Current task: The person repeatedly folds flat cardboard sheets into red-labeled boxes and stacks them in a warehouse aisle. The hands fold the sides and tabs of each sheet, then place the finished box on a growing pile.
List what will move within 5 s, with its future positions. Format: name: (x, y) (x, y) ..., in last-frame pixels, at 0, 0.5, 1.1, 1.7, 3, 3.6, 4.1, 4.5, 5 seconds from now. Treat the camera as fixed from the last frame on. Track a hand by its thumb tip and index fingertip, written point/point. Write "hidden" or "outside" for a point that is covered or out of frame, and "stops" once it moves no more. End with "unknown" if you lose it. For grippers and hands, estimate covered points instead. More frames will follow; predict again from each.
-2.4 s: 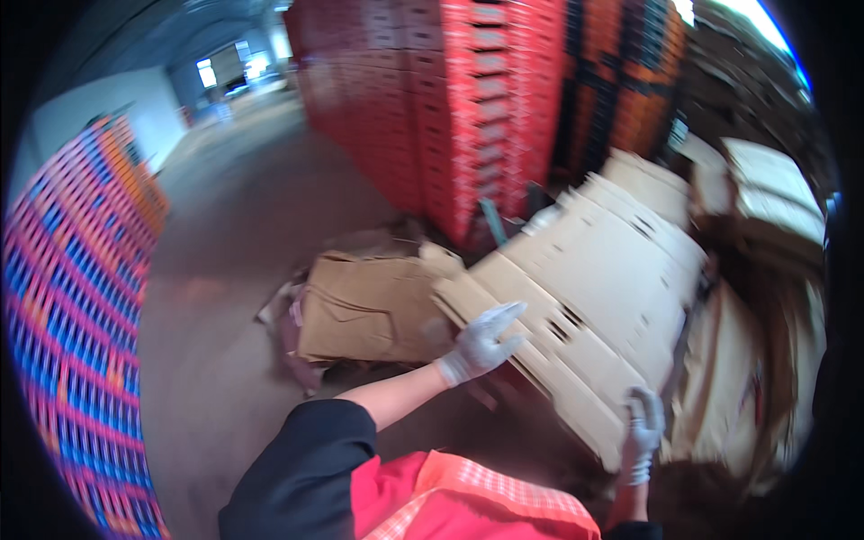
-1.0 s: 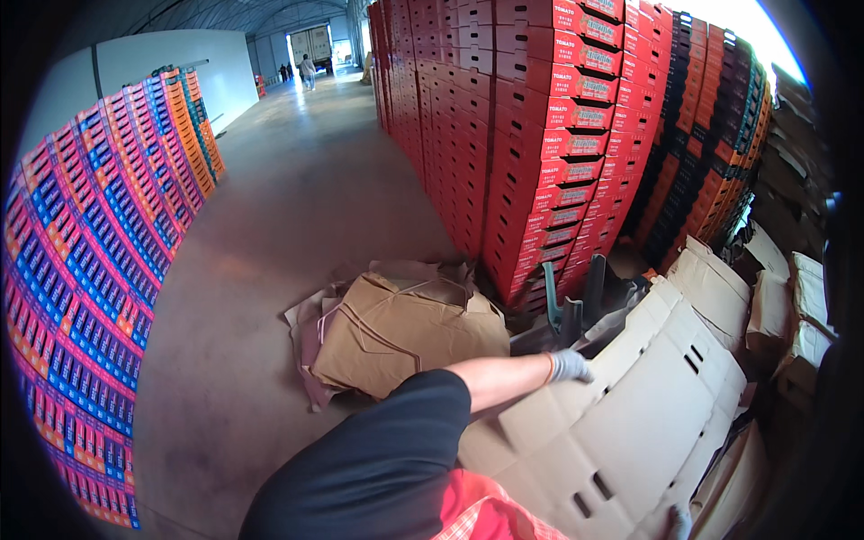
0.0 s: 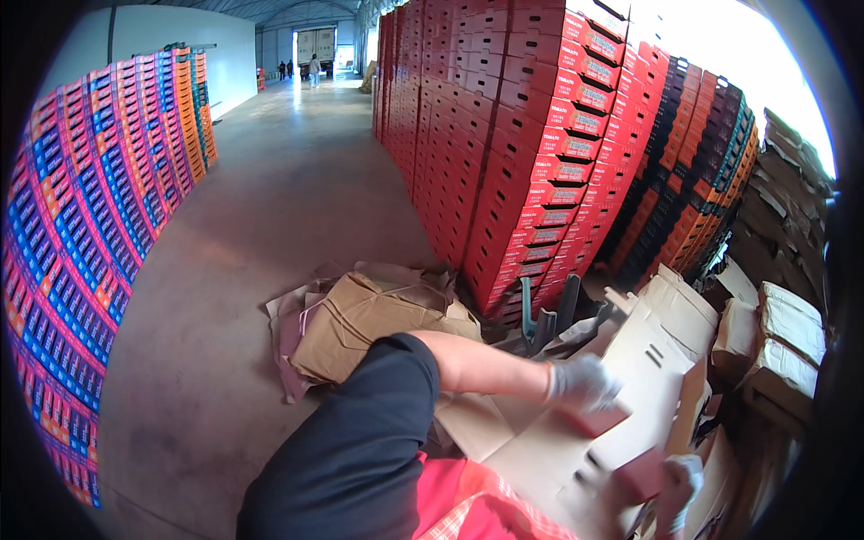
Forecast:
red-printed cardboard tomato box: (601, 412) (592, 430) (669, 413) (638, 396) (651, 402) (695, 407) (694, 387) (664, 395) (599, 416)
left hand: (599, 408)/(594, 398) (546, 419)/(549, 396) (565, 445)/(575, 454) (650, 482)/(689, 419) (536, 458)/(602, 367) (662, 512)/(713, 406) (643, 517)/(680, 453) (626, 491)/(645, 424) (537, 353)/(563, 337)
right hand: (657, 478)/(660, 471) (619, 493)/(630, 473) (718, 436)/(734, 392) (710, 414)/(724, 399) (691, 479)/(691, 461) (685, 451)/(707, 436) (636, 410)/(643, 383) (680, 344)/(674, 344) (654, 463)/(653, 451)

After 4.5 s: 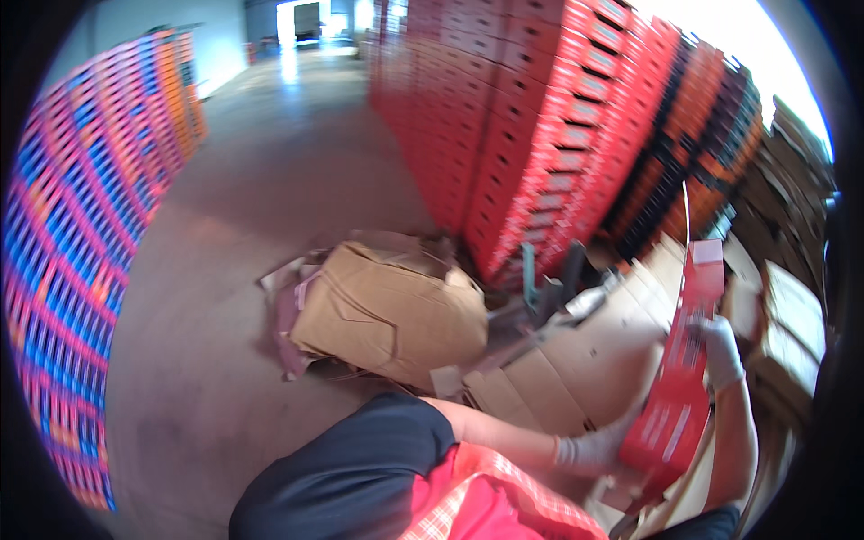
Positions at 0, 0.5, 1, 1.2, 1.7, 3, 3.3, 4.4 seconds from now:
red-printed cardboard tomato box: (675, 378) (604, 390) (615, 398) (608, 410) (585, 404) (608, 358) (611, 357) (677, 380)
left hand: (635, 478)/(655, 408) (545, 328)/(572, 312) (605, 380)/(593, 366) (544, 448)/(541, 432) (535, 380)/(544, 361) (677, 432)/(693, 384) (672, 440)/(685, 389) (645, 452)/(689, 390)
right hand: (692, 326)/(686, 325) (657, 441)/(657, 429) (664, 439)/(676, 430) (631, 493)/(631, 474) (633, 467)/(641, 449) (734, 371)/(732, 382) (723, 378)/(725, 395) (668, 423)/(665, 410)

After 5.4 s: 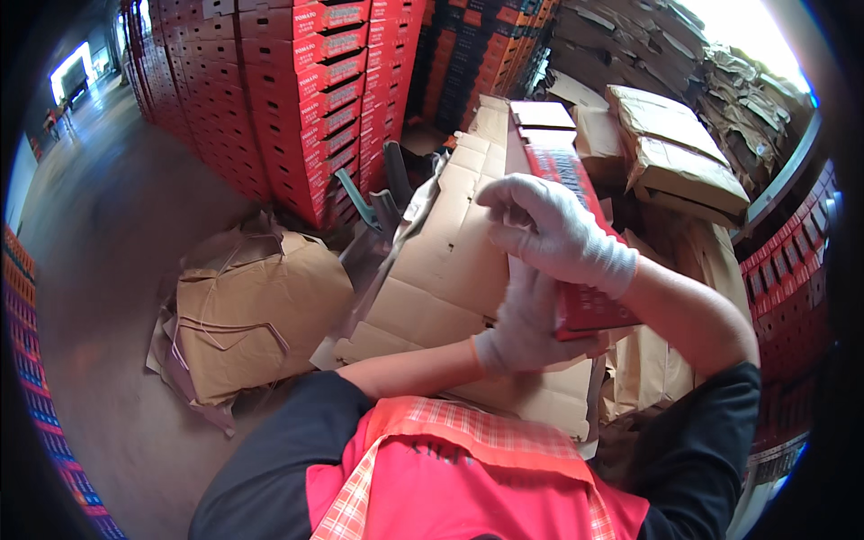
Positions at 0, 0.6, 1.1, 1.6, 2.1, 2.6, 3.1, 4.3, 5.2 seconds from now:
red-printed cardboard tomato box: (556, 216) (467, 238) (642, 500) (533, 508) hidden hidden hidden hidden hidden
red-printed cardboard tomato box: (452, 270) (452, 270) (452, 270) (452, 270) (506, 275) (514, 286) (523, 289) (527, 301) (549, 259)
left hand: (590, 345)/(571, 248) (458, 365)/(480, 321) (457, 341)/(485, 310) (400, 267)/(391, 218) (407, 232)/(383, 228) (426, 247)/(423, 237) (378, 293)/(413, 287) (443, 303)/(438, 280) (617, 334)/(602, 257)
right hand: (499, 230)/(488, 211) (469, 319)/(472, 271) (597, 515)/(638, 521) (552, 492)/(572, 492) (565, 313)/(592, 311) (583, 334)/(584, 321) (609, 349)/(607, 332) (583, 340)/(579, 318) (614, 238)/(628, 217)

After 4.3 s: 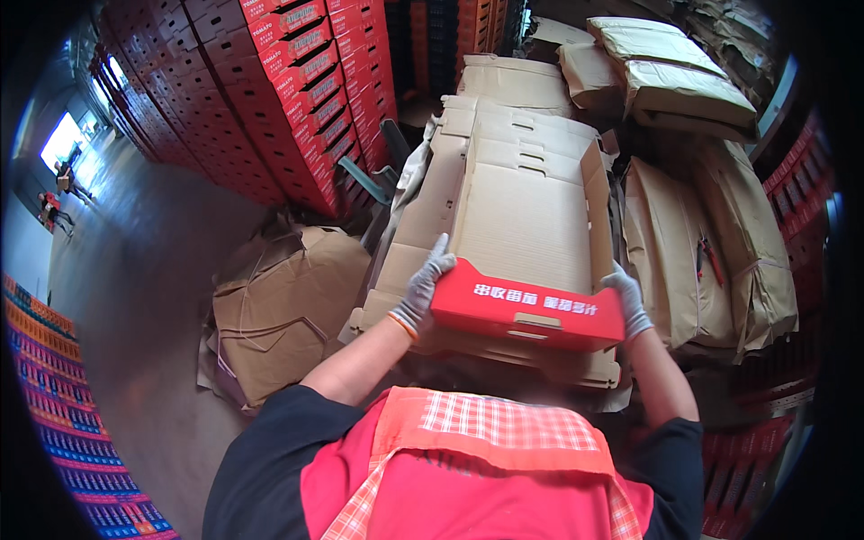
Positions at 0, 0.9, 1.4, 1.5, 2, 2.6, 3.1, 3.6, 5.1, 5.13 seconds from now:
red-printed cardboard tomato box: (527, 243) (497, 186) (499, 191) (498, 202) (522, 193) (604, 178) (585, 173) (521, 180) (522, 247) (523, 247)
left hand: (446, 260)/(443, 240) (611, 259)/(584, 181) (605, 267)/(582, 185) (602, 269)/(590, 177) (436, 358)/(435, 226) (645, 300)/(647, 189) (640, 332)/(618, 222) (576, 334)/(552, 239) (435, 248)/(432, 227) (434, 250)/(432, 230)
right hand: (602, 279)/(596, 256) (591, 157)/(605, 133) (603, 156)/(618, 166) (586, 169)/(592, 175) (635, 171)/(627, 131) (699, 192)/(688, 168) (557, 217)/(563, 199) (504, 147)/(515, 142) (585, 298)/(600, 262) (588, 294)/(597, 264)

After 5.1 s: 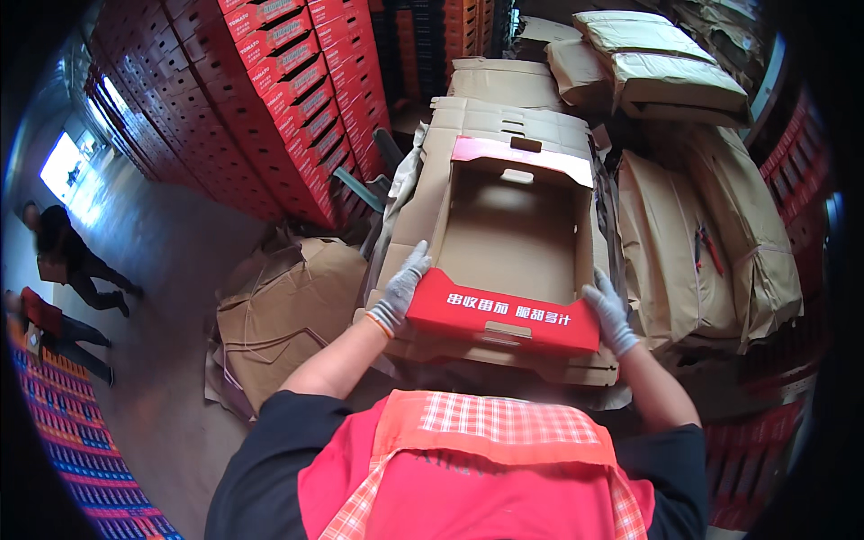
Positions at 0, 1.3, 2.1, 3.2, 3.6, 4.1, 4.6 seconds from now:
red-printed cardboard tomato box: (513, 250) (511, 213) (525, 206) (606, 202) (542, 233) (521, 255) (670, 535)
left hand: (426, 257)/(424, 237) (592, 264)/(572, 201) (341, 271)/(366, 202) (646, 352)/(632, 241) (437, 300)/(424, 240) (428, 287)/(424, 249) (547, 454)/(581, 423)
right hand: (584, 292)/(592, 262) (615, 160)/(631, 179) (624, 195)/(616, 185) (588, 226)/(588, 215) (436, 220)/(440, 180) (501, 332)/(510, 306) outside

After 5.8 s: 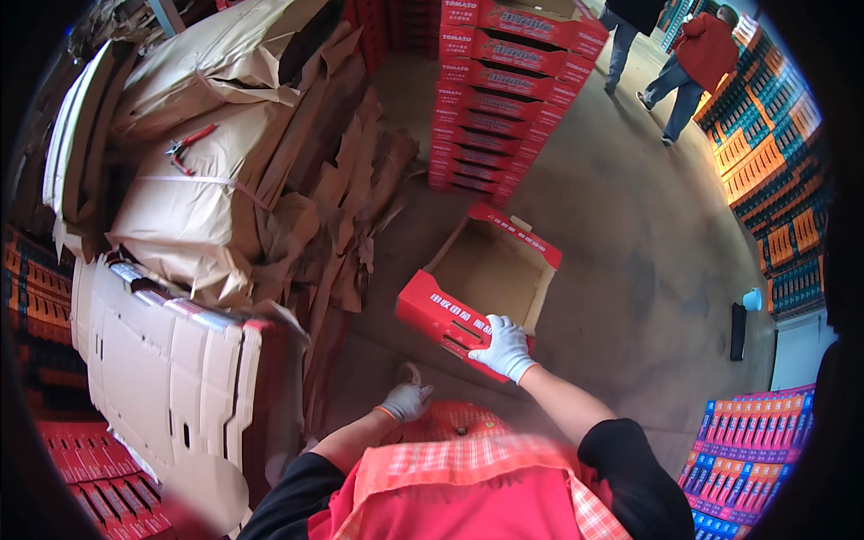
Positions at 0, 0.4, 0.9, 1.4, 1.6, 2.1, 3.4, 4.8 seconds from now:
red-printed cardboard tomato box: (483, 283) (466, 257) (465, 261) (463, 265) (465, 260) (439, 269) hidden hidden
flat brown cardboard box blank: (162, 371) (162, 371) (162, 371) (162, 371) (162, 371) (162, 371) (160, 401) (164, 449)
left hand: (429, 402)/(428, 391) (439, 356)/(442, 347) (447, 341)/(451, 334) (452, 348)/(454, 345) (460, 367)/(466, 357) (407, 409)/(385, 389) (163, 487)/(166, 467) (248, 526)/(256, 512)
right hand: (471, 355)/(490, 318) (459, 329)/(473, 302) (463, 329)/(472, 307) (465, 328)/(467, 313) (471, 324)/(470, 307) (443, 388)/(440, 383) (170, 283)/(177, 275) (255, 443)/(255, 415)

